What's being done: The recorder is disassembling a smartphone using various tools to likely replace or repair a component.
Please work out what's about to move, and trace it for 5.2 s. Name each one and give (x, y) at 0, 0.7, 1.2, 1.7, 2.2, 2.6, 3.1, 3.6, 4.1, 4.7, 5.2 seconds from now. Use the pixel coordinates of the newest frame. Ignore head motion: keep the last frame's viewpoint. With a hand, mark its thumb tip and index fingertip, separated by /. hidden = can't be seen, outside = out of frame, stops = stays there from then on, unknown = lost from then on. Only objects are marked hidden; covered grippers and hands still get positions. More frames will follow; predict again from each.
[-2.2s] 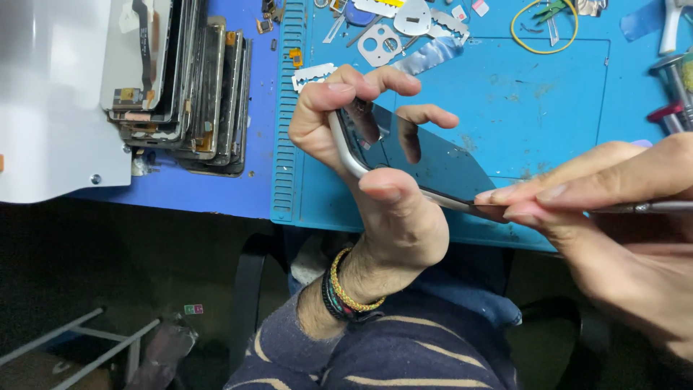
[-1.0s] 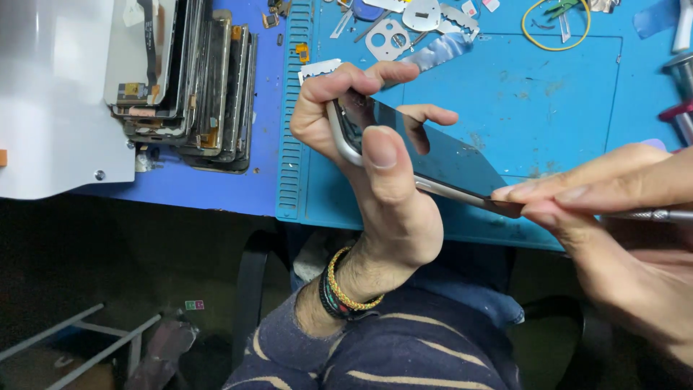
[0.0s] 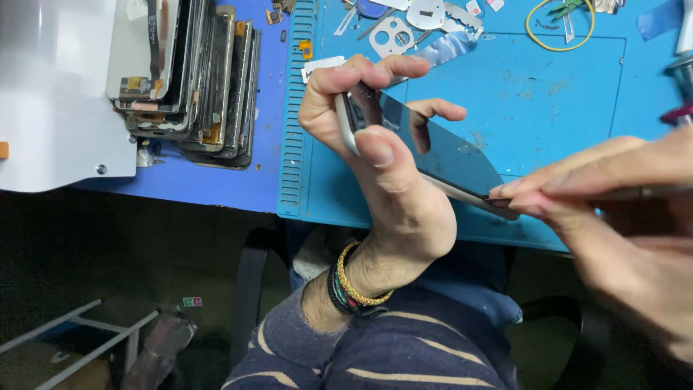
smartphone with cracked black screen: (429, 153) (428, 149) (427, 151) (432, 150) (433, 150) (439, 151) (442, 152) (450, 150) (436, 154) stops
metal pry spatula: (628, 194) (618, 275) (630, 188) (622, 259) (620, 260) (636, 225) (652, 250) (635, 280) (639, 248) (623, 207) (629, 233)
left hand: (370, 149)/(355, 77) (372, 113)/(347, 71) (366, 119)/(362, 70) (373, 115)/(363, 68) (383, 112)/(363, 66) (399, 121)/(376, 72) (406, 110)/(381, 59) (415, 115)/(384, 61) (382, 145)/(376, 72) (383, 148)/(376, 68) (382, 141)/(378, 73)
right hand: (530, 185)/(555, 174) (535, 210)/(544, 190) (545, 178)/(552, 183) (533, 206)/(555, 218) (534, 194)/(553, 215) (551, 192)/(584, 201) (582, 216)/(616, 211) (546, 198)/(551, 221) (535, 206)/(553, 219) (538, 193)/(576, 179) (536, 191)/(557, 195)

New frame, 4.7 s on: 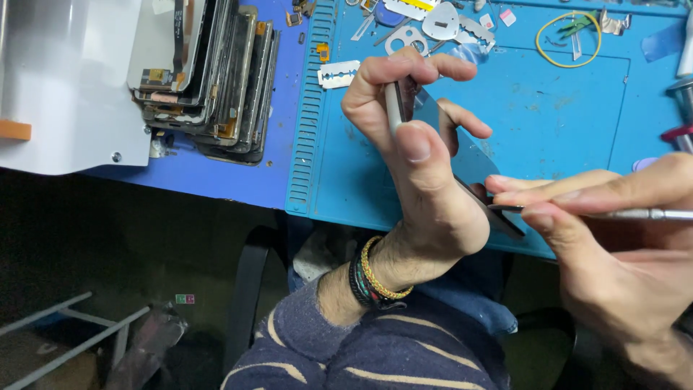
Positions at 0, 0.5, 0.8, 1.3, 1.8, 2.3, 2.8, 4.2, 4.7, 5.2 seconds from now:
smartphone with cracked black screen: (459, 157) (460, 156) (463, 156) (462, 155) (461, 160) (464, 165) (463, 163) (428, 142) (468, 149) (550, 202)
metal pry spatula: (628, 214) (634, 238) (638, 246) (635, 243) (634, 231) (636, 241) (625, 233) (587, 238) (673, 233) outside
left hand: (415, 145)/(403, 74) (414, 138)/(404, 78) (417, 126)/(404, 78) (423, 124)/(406, 75) (418, 116)/(413, 79) (419, 122)/(407, 76) (429, 138)/(409, 76) (385, 148)/(404, 79) (579, 189)/(444, 118) (614, 181)/(537, 177)
right hand: (548, 199)/(585, 187) (546, 197)/(566, 202) (542, 193)/(552, 216) (545, 185)/(548, 206) (535, 201)/(566, 198) (526, 183)/(528, 186) (514, 171)/(517, 176) (474, 141)/(487, 145) (624, 225)/(659, 217) (685, 253)/outside

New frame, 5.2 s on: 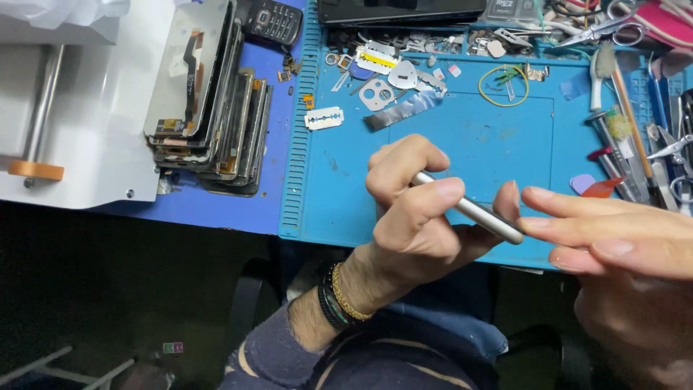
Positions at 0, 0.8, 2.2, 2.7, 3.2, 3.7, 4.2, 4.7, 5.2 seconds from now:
smartphone with cracked black screen: (470, 207) (483, 212) (499, 224) (524, 163) (521, 155) (500, 155) (480, 144) (459, 149) (403, 181)
metal pry spatula: (639, 282) hidden outside hidden hidden outside outside outside (615, 216)
left hand: (519, 190)/(448, 185) (535, 215)/(481, 197) (551, 250)/(493, 229) (566, 195)/(540, 125) (565, 175)/(517, 104) (567, 162)/(494, 100) (556, 173)/(450, 83) (508, 195)/(434, 75) (394, 148)/(393, 79)
right hand: (579, 241)/(608, 229) (561, 299)/(595, 275) (568, 220)/(566, 224) (630, 105)/(681, 83) (592, 100)/(664, 63) (533, 102)/(586, 85) (510, 81)/(552, 65) (489, 62)/(543, 29) (587, 249)/(601, 213)

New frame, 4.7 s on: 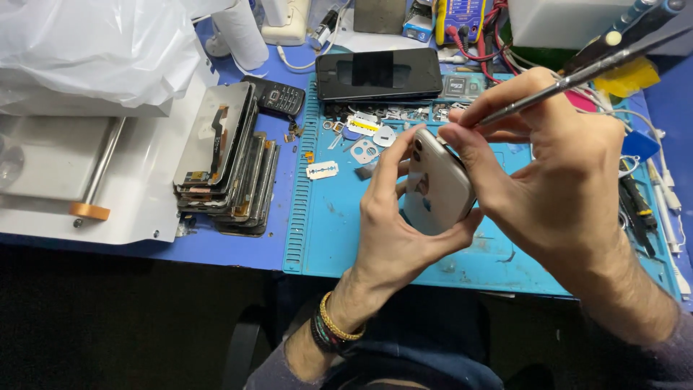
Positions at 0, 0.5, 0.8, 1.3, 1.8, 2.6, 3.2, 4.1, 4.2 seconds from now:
smartphone with cracked black screen: (437, 184) (396, 210) (401, 207) (412, 205) (412, 199) (418, 205) (420, 202) (419, 208) (420, 208)
metal pry spatula: (563, 85) (562, 229) (486, 203) stops
left hand: (479, 218)/(414, 132) (388, 183)/(384, 136) (388, 184)/(386, 157) (398, 183)/(381, 159) (398, 182)/(376, 152) (404, 184)/(377, 158) (409, 187)/(371, 163) stops
right hand: (448, 122)/(476, 102) (562, 272)/(567, 239) (560, 296)/(574, 269) (480, 247)/(488, 231) (493, 232)/(499, 214) (501, 231)/(506, 209) (496, 216)/(498, 206) (504, 219)/(505, 205) (504, 219)/(504, 205)

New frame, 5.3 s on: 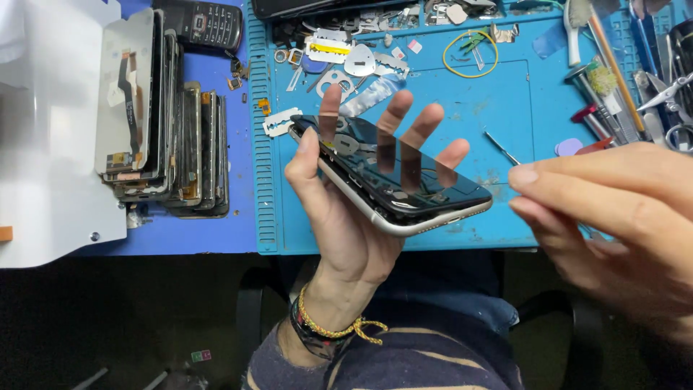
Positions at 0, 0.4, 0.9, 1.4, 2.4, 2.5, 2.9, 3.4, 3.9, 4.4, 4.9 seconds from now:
smartphone with cracked black screen: (390, 173) (388, 175) (365, 162) (355, 149) (344, 138) (343, 138) (333, 137) (348, 160) (323, 162) (337, 174) (347, 180)
metal pry spatula: (515, 161) (515, 161) (515, 161) (600, 190) (552, 211) (541, 196) (537, 191) (631, 163) (643, 174) (616, 178) (592, 194)
left hand: (303, 133)/(343, 87) (308, 131)/(338, 77) (287, 126)/(321, 79) (278, 119)/(316, 74) (260, 135)/(295, 69) (257, 136)/(292, 72) (254, 188)/(257, 87) (264, 206)/(238, 79) (219, 189)/(207, 98) (243, 198)/(240, 107) (254, 191)/(281, 124)
right hand: (516, 204)/(527, 175) (497, 208)/(489, 187) (537, 192)/(556, 168) (561, 209)/(568, 195) (539, 211)/(522, 206) (536, 203)/(521, 209) (524, 205)/(549, 204) (517, 193)/(557, 177) (508, 177)/(542, 161) (520, 171)/(554, 172) (522, 187)/(565, 187)

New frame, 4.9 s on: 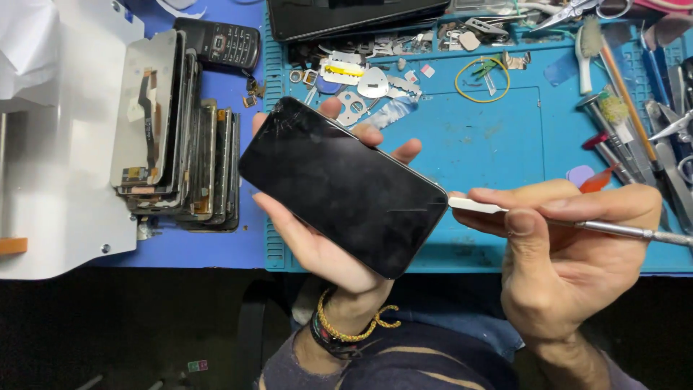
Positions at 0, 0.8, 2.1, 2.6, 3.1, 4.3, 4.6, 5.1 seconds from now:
smartphone with cracked black screen: (343, 187) (325, 184) (341, 182) (337, 183) (347, 179) (261, 206) (310, 192) (338, 187)
metal pry spatula: (596, 225) (543, 204) (515, 189) (515, 189) (515, 189) (548, 188) (555, 198) (555, 198)
left hand: (249, 197)/(277, 129) (227, 201)/(248, 119) (253, 197)/(315, 125) (247, 199)/(311, 124) (249, 193)/(267, 110) (173, 214)/(203, 149) (226, 196)/(260, 130) (256, 181)/(290, 117)
right hand: (521, 201)/(565, 202) (538, 237)/(550, 193) unknown

